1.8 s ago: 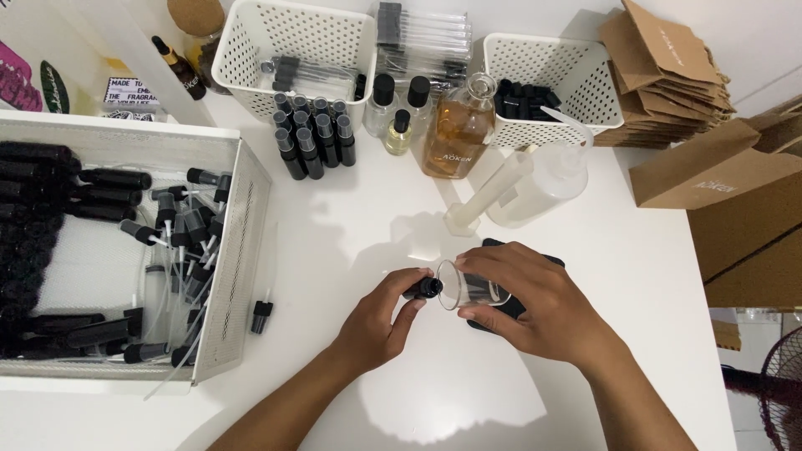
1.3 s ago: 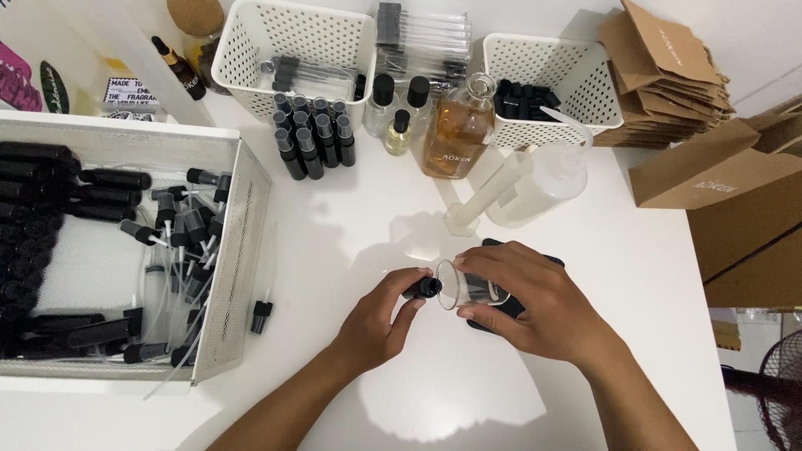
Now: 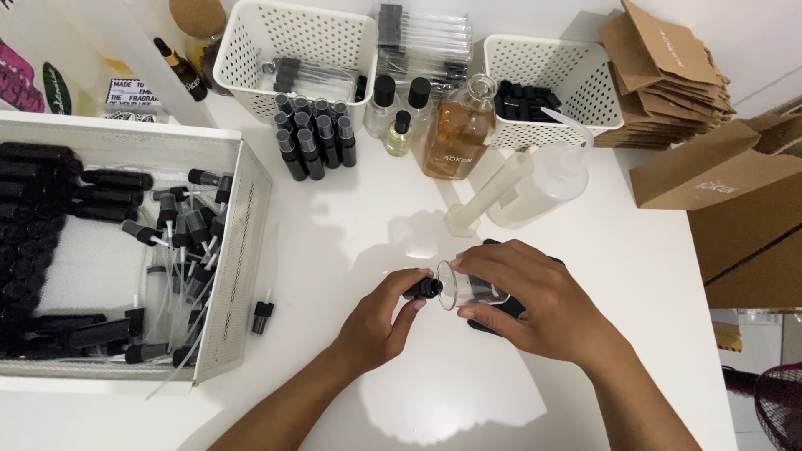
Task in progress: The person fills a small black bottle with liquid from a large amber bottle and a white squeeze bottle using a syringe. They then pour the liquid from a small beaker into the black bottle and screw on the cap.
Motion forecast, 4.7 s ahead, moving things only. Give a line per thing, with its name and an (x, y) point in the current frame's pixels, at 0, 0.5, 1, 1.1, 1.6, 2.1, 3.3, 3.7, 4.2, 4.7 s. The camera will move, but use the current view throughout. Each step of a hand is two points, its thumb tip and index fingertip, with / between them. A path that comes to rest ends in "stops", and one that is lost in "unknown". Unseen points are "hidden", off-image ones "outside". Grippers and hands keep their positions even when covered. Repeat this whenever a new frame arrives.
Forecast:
right hand: (461, 313)/(458, 264) (461, 313)/(458, 266) (462, 313)/(457, 267) (463, 313)/(456, 268) (461, 312)/(452, 267) (461, 310)/(449, 268) (461, 309)/(442, 271) (458, 308)/(441, 274) stops

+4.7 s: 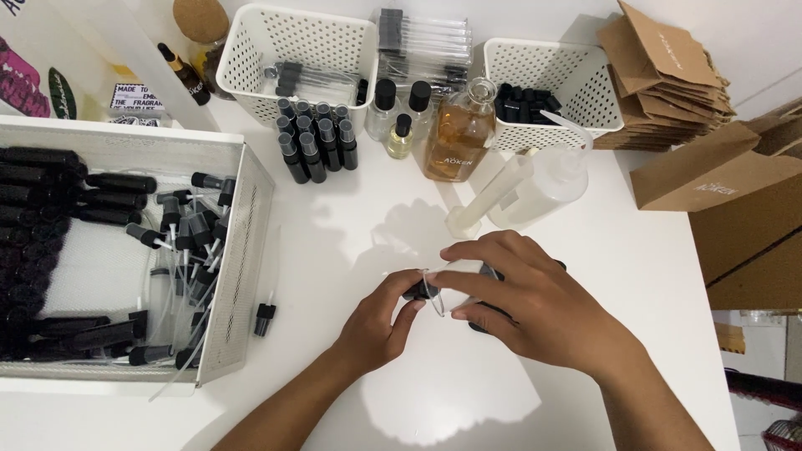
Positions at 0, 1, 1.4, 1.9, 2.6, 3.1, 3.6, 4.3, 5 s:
small black bottle: (421, 291) (411, 281) (408, 277) (410, 273) (416, 266) (414, 266) (414, 266) (414, 266) (407, 252)
small glass beaker: (459, 286) (517, 274) (528, 272) stops
black spray cap with dip tube: (264, 318) (264, 318) (264, 318) (264, 318) (264, 318) (306, 288) (369, 244) (483, 218) (583, 223)
left hand: (416, 303)/(422, 275) (413, 295)/(411, 270) (411, 290)/(411, 264) (414, 286)/(405, 256) (336, 257)/(334, 224) (276, 286)/(282, 266) (343, 219)/(333, 218) (391, 212)/(383, 197) (410, 270)/(410, 254)
right hand: (453, 312)/(437, 279) (511, 297)/(518, 253) (517, 294)/(530, 252) (480, 297)/(490, 276) (418, 277)/(417, 250) (421, 285)/(438, 237) (450, 295)/(466, 258) (453, 216)/(458, 194) (551, 237)/(558, 207)

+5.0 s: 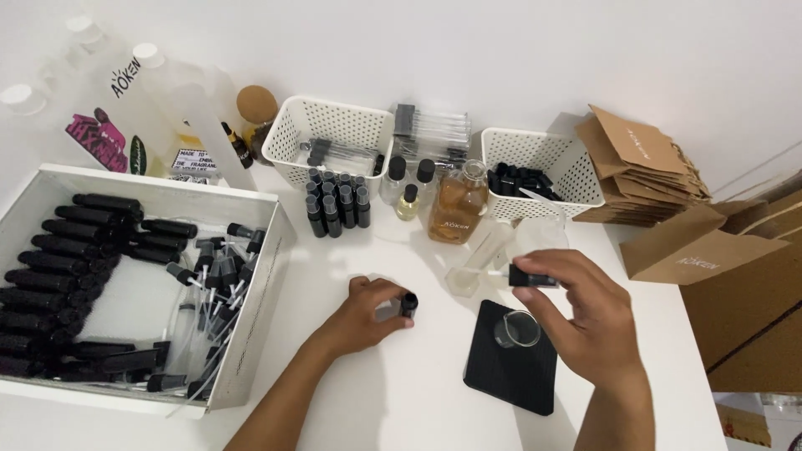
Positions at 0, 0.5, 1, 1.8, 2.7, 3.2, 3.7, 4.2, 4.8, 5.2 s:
small black bottle: (406, 306) (392, 282) (402, 286) (410, 296) (412, 300) (411, 301) (413, 304) (412, 303) (406, 300) (404, 297)
black spray cap with dip tube: (530, 277) (512, 280) (469, 283) (444, 287) (437, 293) (439, 296) (438, 297) (441, 296) (434, 293) (429, 292)
left hand: (408, 323)/(409, 308) (397, 291)/(396, 268) (401, 293)/(400, 270) (403, 307)/(411, 282) (405, 310)/(414, 285) (406, 311)/(414, 287) (409, 313)/(418, 289) (407, 313)/(416, 288) (405, 309)/(411, 287) (401, 307)/(411, 285)
right hand: (519, 291)/(523, 266) (508, 293)/(505, 275) (465, 301)/(460, 274) (453, 298)/(440, 278) (438, 303)/(431, 285) (433, 301)/(438, 285) (431, 298)/(426, 285) (433, 310)/(443, 293) (427, 306)/(437, 294) (430, 304)/(424, 285)

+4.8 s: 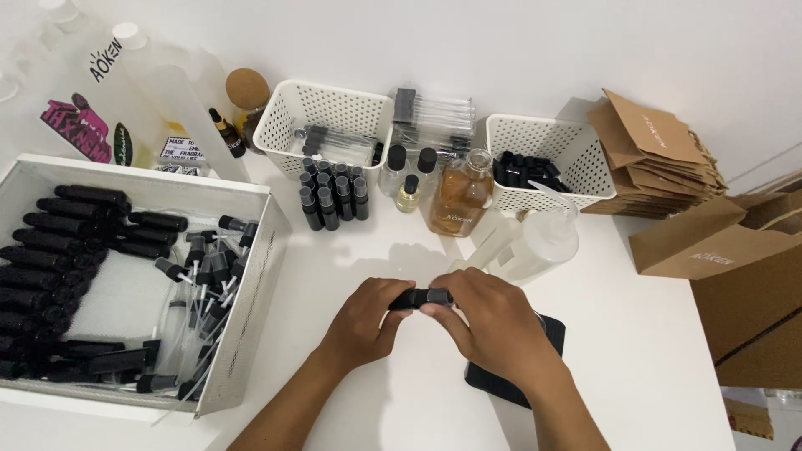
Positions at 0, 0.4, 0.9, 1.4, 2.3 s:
small black bottle: (405, 299) (404, 297) (395, 289) (351, 253) (326, 217)
black spray cap with dip tube: (435, 297) (433, 297) (424, 289) (358, 230) (322, 194)
left hand: (404, 309)/(410, 286) (400, 307)/(410, 284) (390, 291)/(391, 276) (363, 258)/(351, 242) (347, 233)/(336, 235)
right hand: (427, 308)/(438, 294) (431, 306)/(424, 285) (415, 291)/(420, 280) (471, 294)/(473, 264) (475, 310)/(473, 279)

